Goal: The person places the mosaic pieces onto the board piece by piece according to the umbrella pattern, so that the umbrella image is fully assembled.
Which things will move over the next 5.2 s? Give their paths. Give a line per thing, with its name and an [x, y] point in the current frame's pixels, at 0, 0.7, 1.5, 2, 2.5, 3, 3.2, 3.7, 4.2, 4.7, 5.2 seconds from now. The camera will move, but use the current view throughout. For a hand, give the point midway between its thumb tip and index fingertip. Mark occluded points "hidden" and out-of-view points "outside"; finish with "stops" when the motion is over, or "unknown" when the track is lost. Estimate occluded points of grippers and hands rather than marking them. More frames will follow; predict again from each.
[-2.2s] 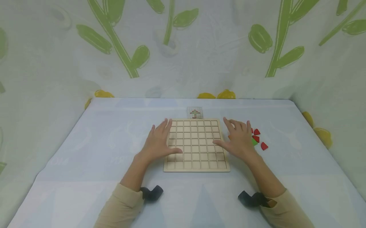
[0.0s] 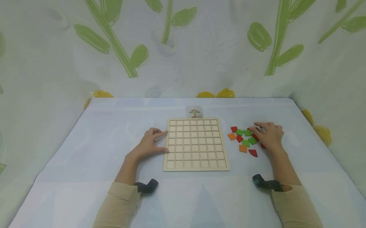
red triangle mosaic piece: [249, 129] [249, 129] [241, 125] [229, 124] [221, 124] [209, 126] [204, 126] [196, 127] stops
right hand: [253, 126] [252, 129] [243, 125] [231, 124] [222, 124] [209, 125] [204, 126] [195, 127] [193, 128] [194, 127] [199, 126]

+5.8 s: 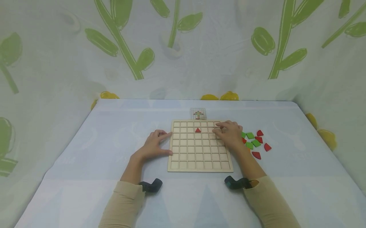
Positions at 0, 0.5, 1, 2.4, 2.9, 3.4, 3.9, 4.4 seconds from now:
red quarter-circle mosaic piece: [260, 133] [260, 133] hidden [259, 133] [258, 132] [256, 131] [250, 130] [242, 131]
right hand: [214, 127] [226, 126] [239, 127] [259, 131] [260, 132] [259, 131] [251, 130] [243, 132]

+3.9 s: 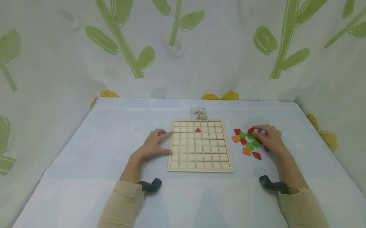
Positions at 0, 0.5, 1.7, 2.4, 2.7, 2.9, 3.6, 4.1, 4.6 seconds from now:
red quarter-circle mosaic piece: [250, 130] [243, 131] [221, 132] [208, 135] [204, 136] [200, 136] [192, 136] stops
right hand: [252, 130] [243, 132] [221, 132] [208, 135] [203, 136] [200, 136] [191, 135] stops

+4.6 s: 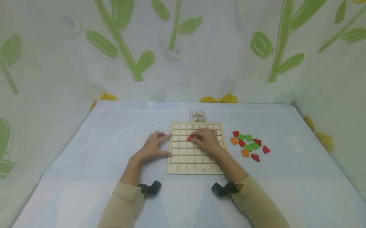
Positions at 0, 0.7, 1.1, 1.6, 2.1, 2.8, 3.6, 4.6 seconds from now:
red quarter-circle mosaic piece: [241, 144] [241, 144] [241, 144] [241, 144] [241, 144] [241, 144] [238, 145] [229, 142]
right hand: [190, 138] [196, 139] [202, 139] [212, 138] [224, 139] [238, 142] [238, 145] [230, 143]

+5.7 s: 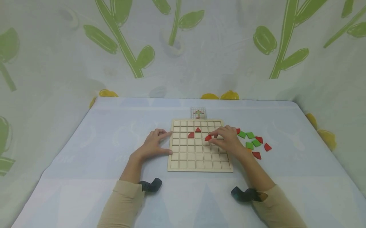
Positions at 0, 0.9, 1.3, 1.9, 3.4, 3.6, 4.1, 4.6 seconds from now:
red quarter-circle mosaic piece: [208, 138] [190, 139] [185, 140] stops
right hand: [208, 139] [190, 140] [183, 141] [182, 142] [197, 136] [201, 134] [211, 131] [224, 129]

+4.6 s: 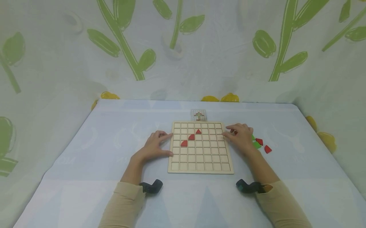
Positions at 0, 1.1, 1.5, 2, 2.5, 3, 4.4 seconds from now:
red quarter-circle mosaic piece: [236, 132] [237, 132] [236, 131] [232, 130] [226, 130] [218, 131] [206, 136]
right hand: [224, 131] [236, 132] [235, 131] [230, 130] [223, 130] [215, 132] [202, 138]

